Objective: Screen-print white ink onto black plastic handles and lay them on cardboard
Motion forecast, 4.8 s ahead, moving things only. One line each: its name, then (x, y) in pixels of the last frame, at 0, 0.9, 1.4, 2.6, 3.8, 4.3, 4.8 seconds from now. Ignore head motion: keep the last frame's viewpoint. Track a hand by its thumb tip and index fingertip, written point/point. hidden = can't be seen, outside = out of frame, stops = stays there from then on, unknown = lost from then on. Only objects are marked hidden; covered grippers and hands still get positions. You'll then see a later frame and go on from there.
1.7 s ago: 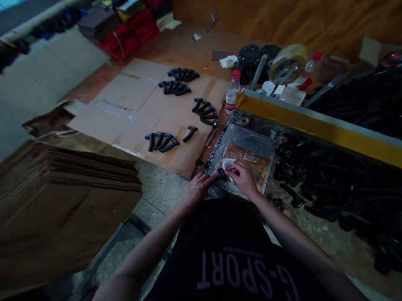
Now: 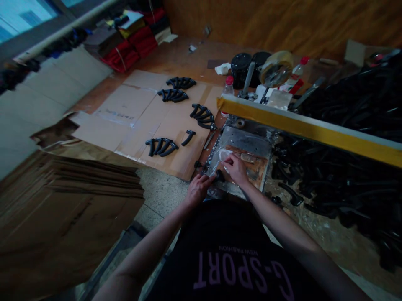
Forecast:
crumpled white tissue: (224, 156) (322, 183) (283, 174) (245, 162) (240, 165) (240, 166) (228, 167)
black plastic handle: (217, 176) (288, 161) hidden hidden hidden hidden hidden
black plastic handle: (188, 137) (188, 137) (188, 137) (188, 137) (188, 137) (189, 134) (216, 173)
left hand: (210, 184)/(215, 177) (272, 179)/(279, 169) (214, 146)/(213, 147) (228, 158)/(226, 162) (238, 164)/(235, 161) (193, 139)/(190, 135) (212, 179)/(215, 173)
right hand: (222, 162)/(224, 164) (325, 179)/(334, 179) (292, 170)/(293, 168) (263, 161)/(265, 165) (244, 164)/(244, 157) (242, 166)/(242, 166) (229, 170)/(227, 171)

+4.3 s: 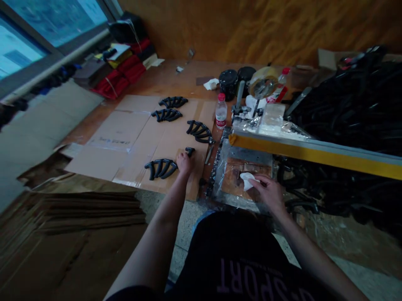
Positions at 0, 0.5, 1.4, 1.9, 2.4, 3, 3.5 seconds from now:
crumpled white tissue: (247, 180) (235, 182) (227, 185) (229, 175) (232, 188) (247, 192) (244, 184)
black plastic handle: (189, 152) (224, 190) (222, 192) (224, 191) (229, 197) (235, 198) (244, 199)
left hand: (194, 156)/(190, 153) (220, 196)/(222, 189) (220, 197)/(222, 191) (220, 198)/(222, 191) (224, 199)/(226, 192) (230, 203)/(232, 195) (235, 204)/(239, 196)
right hand: (250, 180)/(249, 179) (237, 185)/(235, 187) (227, 188)/(227, 190) (231, 177)/(230, 179) (238, 194)/(232, 193) (245, 190)/(241, 186) (248, 183)/(242, 184)

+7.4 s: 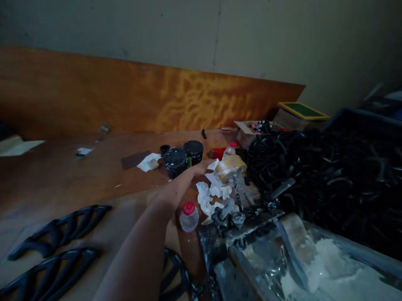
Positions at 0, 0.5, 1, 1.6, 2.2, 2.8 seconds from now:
flat white tissue sheet: (214, 166) (212, 162) (175, 161) (139, 294) outside outside

